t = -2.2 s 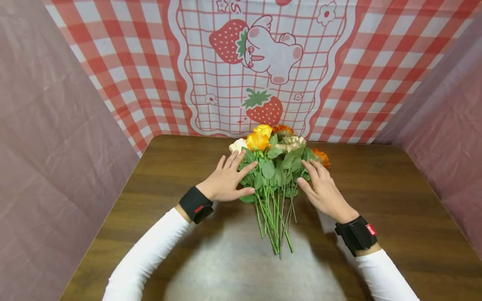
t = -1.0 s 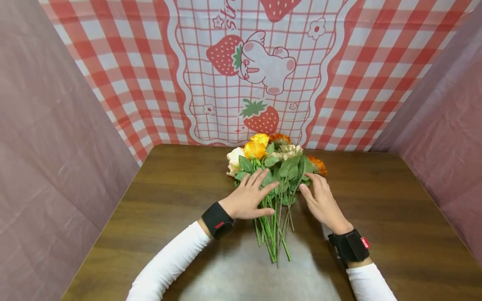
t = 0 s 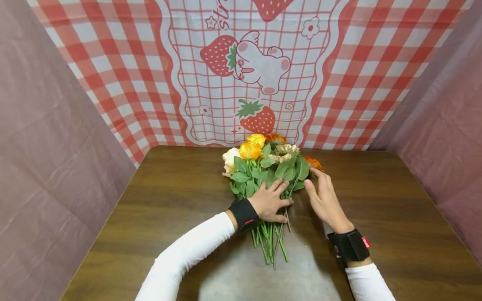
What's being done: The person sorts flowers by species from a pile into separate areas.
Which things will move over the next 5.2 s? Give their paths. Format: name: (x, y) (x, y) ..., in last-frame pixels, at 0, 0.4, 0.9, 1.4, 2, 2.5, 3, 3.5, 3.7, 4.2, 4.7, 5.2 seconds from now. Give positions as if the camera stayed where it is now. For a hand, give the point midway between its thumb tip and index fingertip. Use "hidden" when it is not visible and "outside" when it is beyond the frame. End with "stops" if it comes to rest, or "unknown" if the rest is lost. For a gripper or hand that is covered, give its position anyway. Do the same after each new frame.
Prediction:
bunch of yellow and cream roses: (258, 179) (254, 178) (247, 178) (239, 179) (227, 179) (216, 178) (202, 180) (189, 179) (182, 179) (172, 179) (169, 177) (163, 177)
cream sunflower: (285, 166) (283, 166) (277, 166) (268, 166) (255, 166) (244, 165) (231, 165) (218, 165) (212, 164) (200, 164) stops
orange sunflower: (276, 140) (274, 139) (268, 139) (259, 139) (246, 140) (234, 139) (220, 140) (206, 140) (199, 139) (189, 139) stops
orange sunflower: (310, 166) (307, 166) (300, 166) (293, 166) (279, 165) (269, 163) (255, 161) (242, 159) (236, 157) (225, 157) stops
left hand: (294, 210) (291, 209) (284, 208) (277, 208) (265, 206) (255, 205) (243, 203) (231, 201) (225, 200) (214, 198) (210, 196) (206, 196)

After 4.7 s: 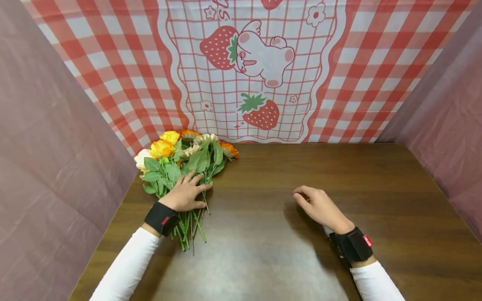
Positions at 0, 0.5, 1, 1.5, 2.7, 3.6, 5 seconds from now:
cream sunflower: (201, 159) (201, 160) (201, 160) (201, 161) (204, 150) (273, 172) (291, 182)
left hand: (214, 193) (210, 193) (198, 190) (197, 193) (215, 176) (263, 197) (225, 184)
right hand: (297, 194) (299, 193) (298, 188) (291, 181) (266, 197) (273, 199) (298, 200)

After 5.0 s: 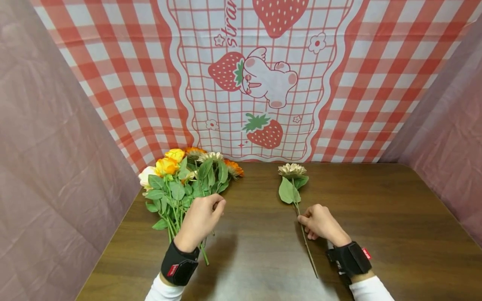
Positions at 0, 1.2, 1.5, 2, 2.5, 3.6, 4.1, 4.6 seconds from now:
cream sunflower: (296, 201) (286, 204) stops
orange sunflower: (195, 155) (195, 155) (197, 170) (197, 166) (225, 140) (311, 164) (327, 174) (319, 195)
left hand: (230, 202) (213, 220) (209, 215) (209, 206) (232, 205) (270, 227) (251, 213) (249, 212)
right hand: (304, 221) (304, 216) (302, 217) (299, 219) (287, 219) (303, 202) (330, 209) (333, 228)

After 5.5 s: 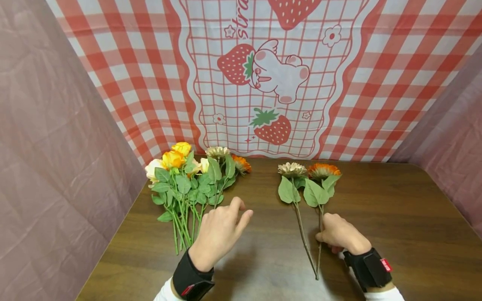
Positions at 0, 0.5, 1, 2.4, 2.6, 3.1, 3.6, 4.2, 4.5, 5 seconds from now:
orange sunflower: (238, 167) (238, 167) (238, 167) (229, 175) (231, 171) (252, 168) (305, 187) (323, 183) (315, 199) (323, 204)
left hand: (251, 210) (250, 213) (238, 209) (221, 213) (226, 212) (251, 214) (278, 234) (280, 228) (277, 224) (276, 224)
right hand: (327, 238) (320, 241) (321, 231) (310, 221) (304, 222) (284, 221) (287, 217) (314, 207) (314, 215) (324, 222)

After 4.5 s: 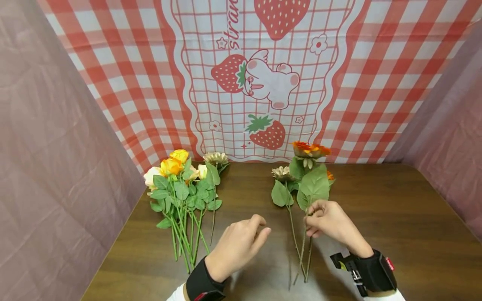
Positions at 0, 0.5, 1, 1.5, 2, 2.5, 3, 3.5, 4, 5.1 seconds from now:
orange sunflower: (309, 201) (316, 205) (311, 213) (311, 216) (309, 217) (308, 213) stops
cream sunflower: (215, 184) (215, 184) (215, 184) (215, 184) (215, 184) (215, 184) (214, 184) (216, 182) (229, 161) (281, 183)
left hand: (272, 226) (271, 227) (271, 229) (269, 231) (265, 232) (239, 216) (218, 220) (219, 223) (231, 215) (275, 242)
right hand: (309, 217) (319, 223) (319, 230) (317, 235) (314, 237) (307, 232) (297, 229) (294, 230) (286, 227) (277, 223)

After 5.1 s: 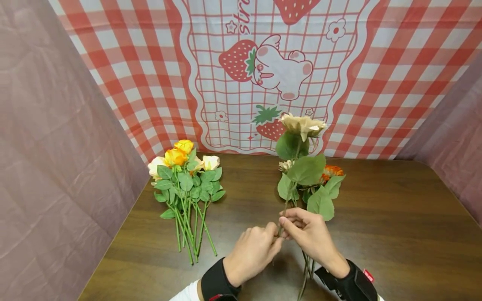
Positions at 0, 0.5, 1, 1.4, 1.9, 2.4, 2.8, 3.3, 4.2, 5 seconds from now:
cream sunflower: (294, 198) (294, 198) (294, 198) (294, 198) (294, 198) (294, 198) (294, 198) (294, 198) (291, 199) (282, 198)
orange sunflower: (325, 194) (325, 194) (325, 194) (325, 194) (325, 194) (325, 194) (325, 194) (325, 194) (316, 195) (306, 193)
orange sunflower: (319, 208) (319, 208) (319, 208) (319, 208) (319, 208) (319, 208) (319, 208) (319, 208) (310, 212) (300, 211)
cream sunflower: (291, 180) (277, 195) (277, 205) (277, 206) (277, 203) (278, 204) (278, 204) (278, 204) (280, 202) (270, 201)
right hand: (284, 219) (281, 231) (283, 237) (282, 235) (285, 229) (284, 238) (288, 245) (302, 229) (294, 241) (284, 240)

